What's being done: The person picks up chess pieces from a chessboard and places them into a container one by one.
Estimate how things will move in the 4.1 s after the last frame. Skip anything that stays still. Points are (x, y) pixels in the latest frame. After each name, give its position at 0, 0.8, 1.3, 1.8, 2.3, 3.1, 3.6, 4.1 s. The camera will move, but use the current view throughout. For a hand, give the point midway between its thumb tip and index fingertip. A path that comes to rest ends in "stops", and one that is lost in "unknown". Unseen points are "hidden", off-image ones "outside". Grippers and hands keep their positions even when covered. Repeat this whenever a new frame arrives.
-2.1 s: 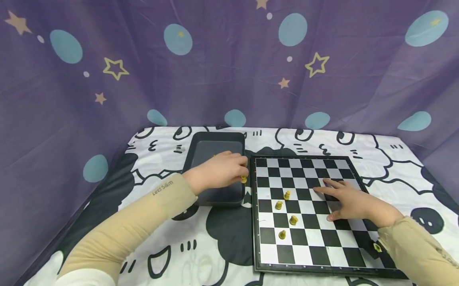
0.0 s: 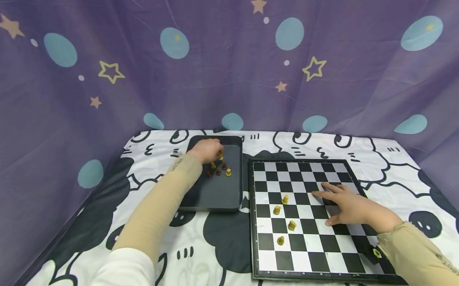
left hand: (215, 156) (216, 159) (216, 160) (216, 160) (215, 159) (218, 157) (222, 159) (228, 162)

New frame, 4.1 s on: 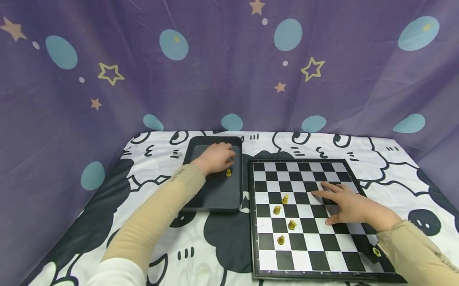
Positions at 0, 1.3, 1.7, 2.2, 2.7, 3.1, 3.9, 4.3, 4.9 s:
left hand: (228, 162) (258, 175) (267, 185) (272, 196) (273, 202) (273, 206) stops

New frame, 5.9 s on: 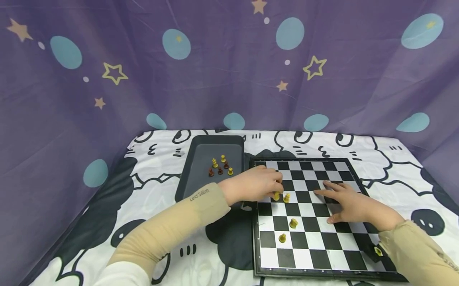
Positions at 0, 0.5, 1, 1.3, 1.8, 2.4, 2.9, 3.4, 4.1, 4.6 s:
yellow chess piece: (276, 196) (271, 194) (263, 191) (259, 189) (247, 182) (231, 172) (225, 173) (226, 177) stops
left hand: (270, 197) (265, 196) (258, 192) (253, 190) (242, 183) (225, 175) (220, 175) (221, 179) stops

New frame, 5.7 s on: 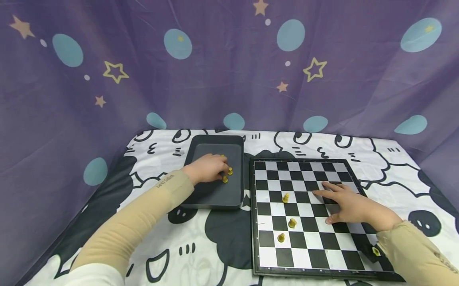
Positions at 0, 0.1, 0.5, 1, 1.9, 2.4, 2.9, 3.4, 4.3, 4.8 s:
left hand: (219, 178) (219, 177) (222, 176) (228, 176) (241, 181) (250, 185) (263, 187) (275, 189) (283, 194) (283, 196)

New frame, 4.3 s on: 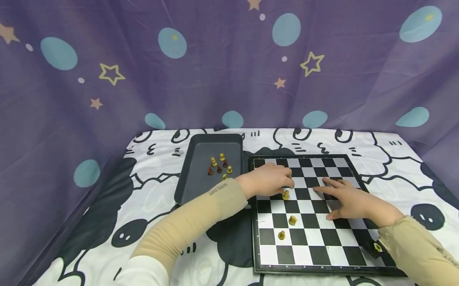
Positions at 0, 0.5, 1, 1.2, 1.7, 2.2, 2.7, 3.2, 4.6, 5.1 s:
yellow chess pawn: (285, 195) (285, 195) (286, 195) (286, 195) (286, 196) (286, 195) (287, 194) (284, 193) (273, 179) (255, 165)
left hand: (282, 192) (282, 194) (282, 195) (282, 194) (283, 194) (283, 195) (283, 193) (281, 192) (268, 177) (250, 165)

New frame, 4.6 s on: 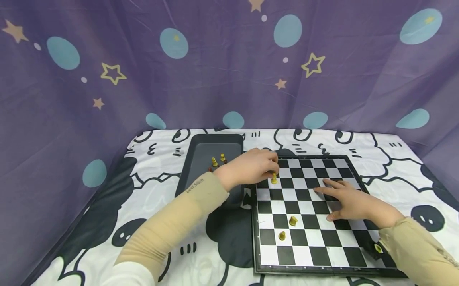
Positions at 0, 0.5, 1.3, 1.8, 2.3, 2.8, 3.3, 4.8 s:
yellow chess pawn: (274, 179) (256, 165) (225, 169) (219, 175) (216, 177) stops
left hand: (269, 177) (250, 165) (220, 168) (213, 175) (211, 177) (210, 178) (207, 178) (212, 175)

